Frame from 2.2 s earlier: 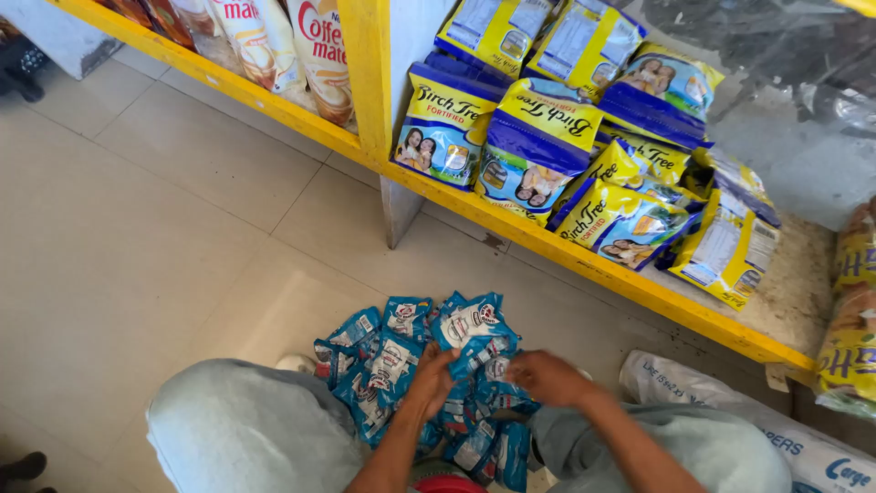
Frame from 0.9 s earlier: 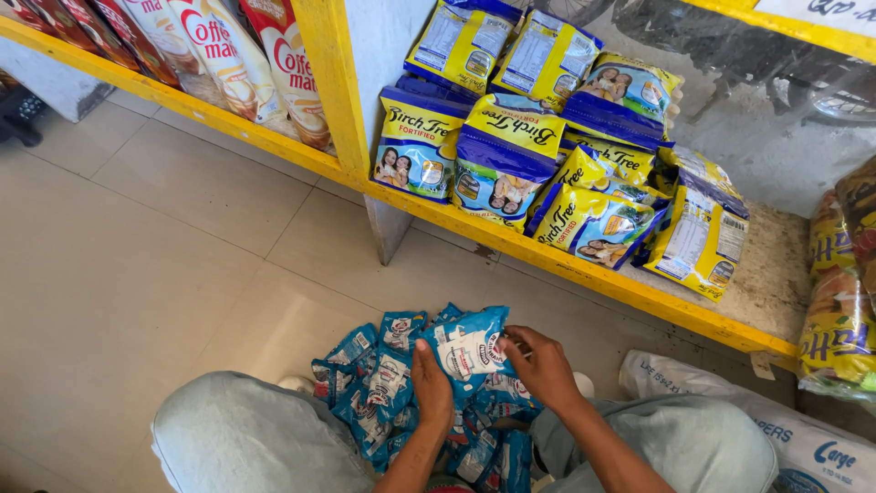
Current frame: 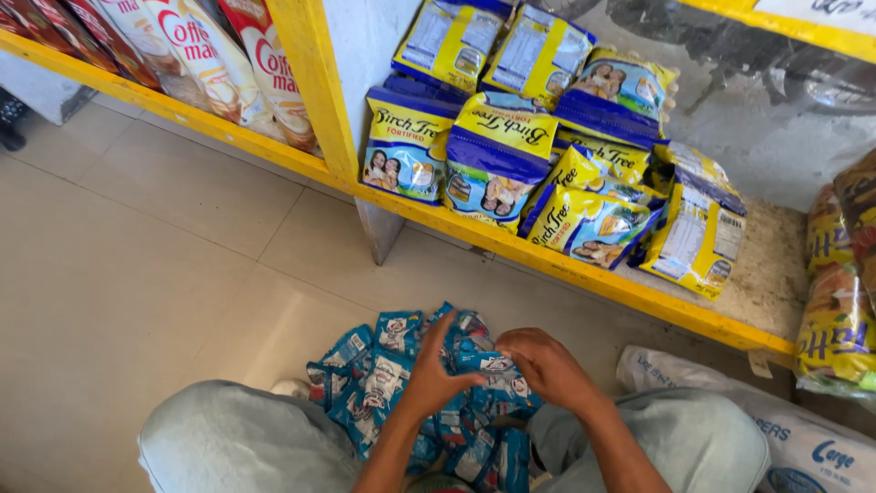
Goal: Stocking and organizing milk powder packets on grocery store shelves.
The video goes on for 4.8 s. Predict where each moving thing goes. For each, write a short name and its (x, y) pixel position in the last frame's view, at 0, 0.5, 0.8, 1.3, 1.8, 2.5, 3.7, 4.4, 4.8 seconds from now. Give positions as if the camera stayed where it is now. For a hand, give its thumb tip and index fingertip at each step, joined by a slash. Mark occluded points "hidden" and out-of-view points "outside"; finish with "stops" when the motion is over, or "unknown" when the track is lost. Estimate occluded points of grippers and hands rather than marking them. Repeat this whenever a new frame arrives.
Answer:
blue Bear Brand milk packet: (474, 353) (491, 368) (500, 367) (500, 334) (513, 329) outside hidden hidden hidden
left hand: (485, 378)/(453, 314) (486, 358)/(479, 342) (476, 343)/(480, 336) (491, 372)/(478, 332) (499, 364)/(487, 324) (741, 298)/(740, 244) outside outside outside
right hand: (509, 350)/(499, 346) (509, 359)/(504, 349) (531, 338)/(513, 336) (513, 363)/(509, 342) (519, 373)/(516, 345) (846, 306)/outside outside outside outside

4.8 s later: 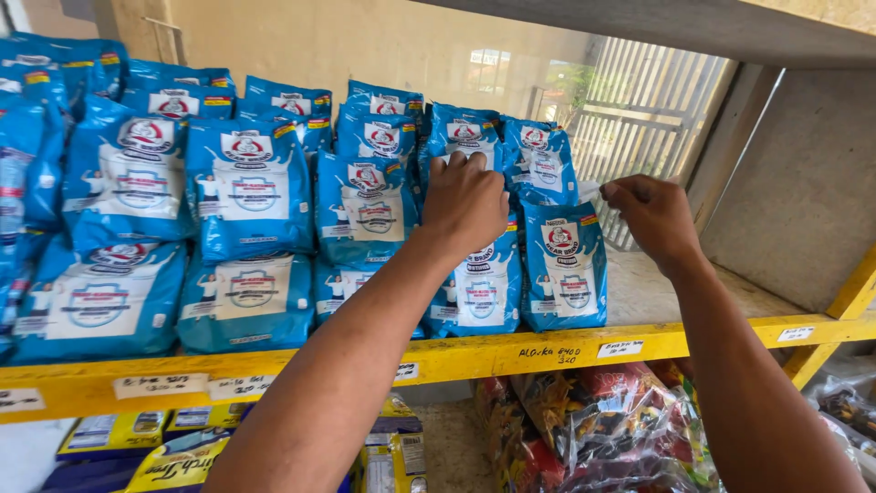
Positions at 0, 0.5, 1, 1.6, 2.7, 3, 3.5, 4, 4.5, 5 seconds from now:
left hand: (504, 197)/(489, 199) (433, 222)/(421, 219) outside/(142, 489) outside outside outside outside outside outside outside
right hand: (609, 191)/(604, 191) (472, 208)/(478, 203) (181, 486)/(189, 456) outside outside outside outside outside outside outside

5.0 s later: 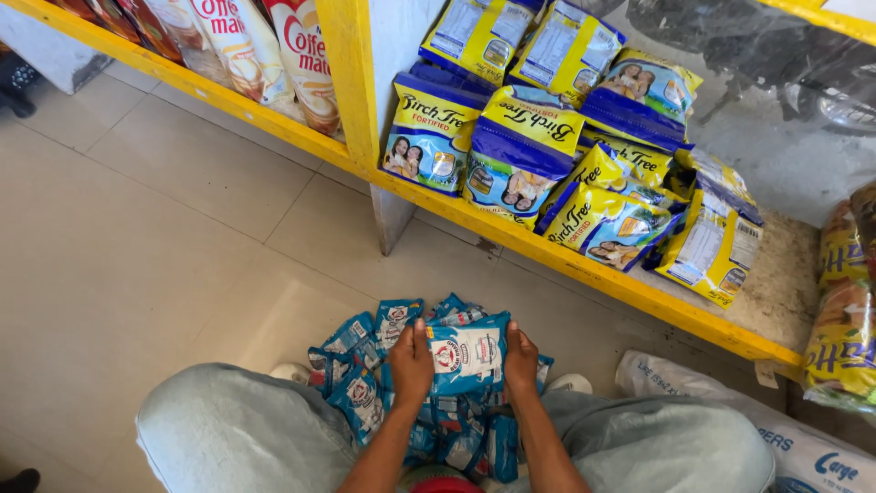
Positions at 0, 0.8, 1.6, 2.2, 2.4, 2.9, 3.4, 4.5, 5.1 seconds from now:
blue Bear Brand milk packet: (467, 353) (459, 346) (468, 339) (468, 334) (466, 333) (490, 312) (594, 309) hidden hidden
left hand: (420, 323)/(423, 348) (440, 321)/(435, 333) (477, 349)/(450, 348) (462, 366)/(439, 319) (456, 357)/(444, 324) (473, 361)/(459, 301) (533, 360)/(532, 276) outside outside
right hand: (512, 326)/(495, 333) (478, 351)/(469, 350) (460, 357)/(465, 341) (499, 336)/(496, 338) (494, 342)/(507, 314) (500, 352)/(507, 315) (582, 362)/(592, 310) outside outside

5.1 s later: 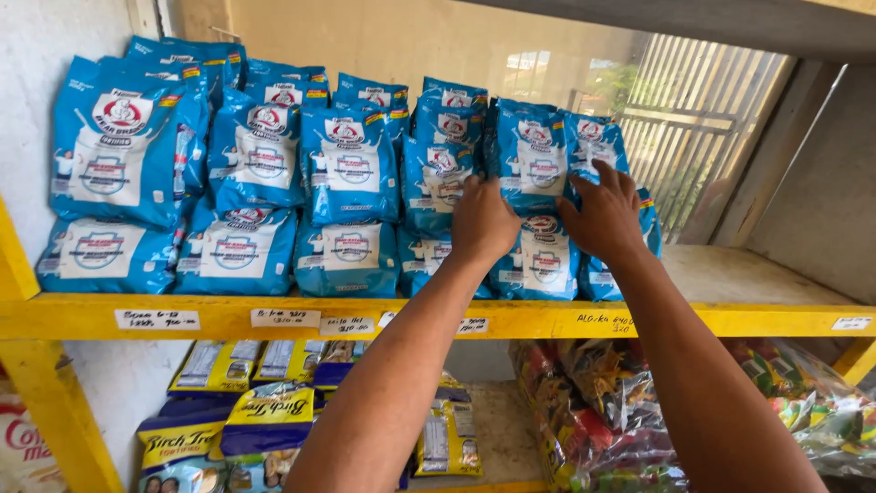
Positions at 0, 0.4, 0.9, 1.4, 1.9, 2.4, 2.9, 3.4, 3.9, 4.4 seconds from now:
left hand: (505, 200)/(498, 187) (492, 225)/(495, 215) (323, 443)/(321, 431) outside outside outside outside outside outside outside
right hand: (561, 202)/(572, 176) (509, 224)/(505, 206) (359, 424)/(347, 409) outside outside outside outside outside outside outside

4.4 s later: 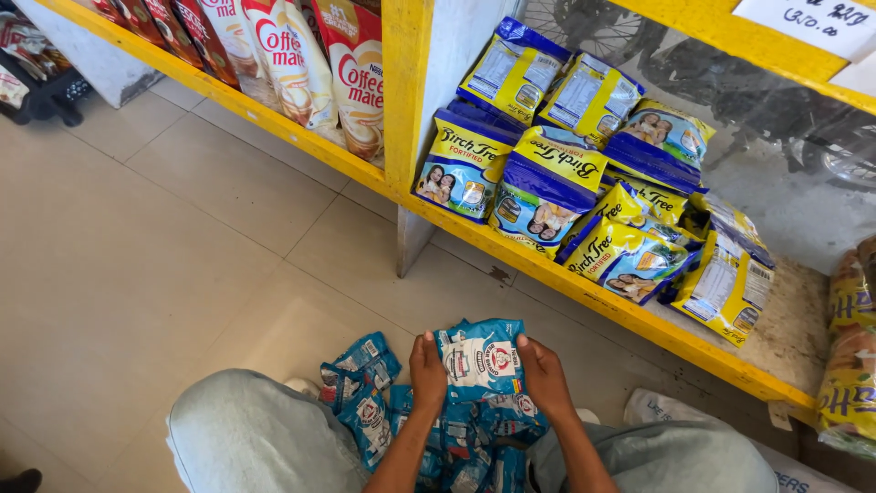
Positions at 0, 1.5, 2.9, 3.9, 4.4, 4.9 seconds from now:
blue Bear Brand milk packet: (480, 360) (542, 386) outside outside hidden hidden
left hand: (429, 336)/(440, 354) (531, 410)/(522, 361) outside outside outside outside
right hand: (521, 340)/(508, 360) (551, 361)/(566, 344) outside outside outside outside

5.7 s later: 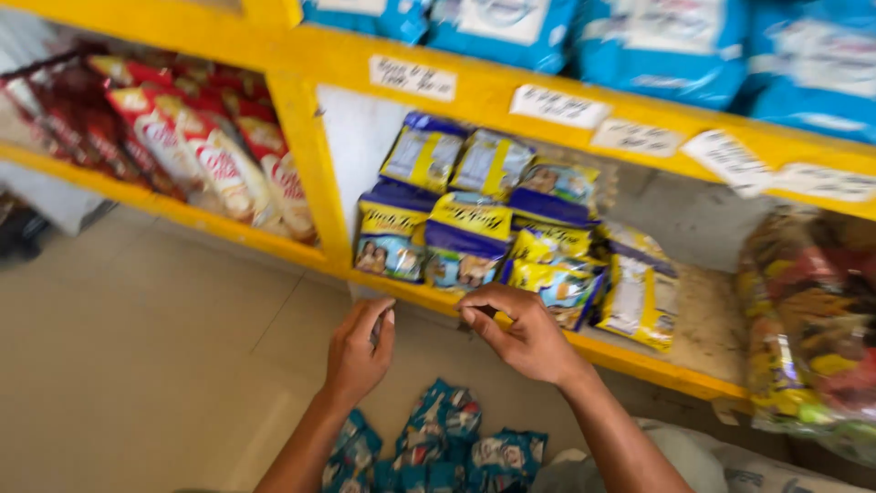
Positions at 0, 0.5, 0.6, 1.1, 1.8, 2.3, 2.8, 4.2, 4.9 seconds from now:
blue Bear Brand milk packet: hidden (425, 483) (425, 483) (435, 487) (420, 454) (423, 457) (435, 434) (440, 433) (420, 419)
left hand: (390, 315)/(391, 300) (398, 446)/(397, 442) (403, 456)/(404, 453) (421, 485)/(407, 458) (399, 425)/(415, 436) (405, 428)/(441, 444) (402, 423)/(408, 441) (385, 404)/(396, 419) (372, 385)/(388, 402)
right hand: (468, 315)/(463, 309) (442, 395)/(438, 394) (448, 405)/(444, 405) (440, 473)/(447, 466) (436, 418)/(434, 429) (437, 427)/(433, 423) (469, 407)/(462, 417) (486, 385)/(477, 400) (463, 412)/(456, 408)

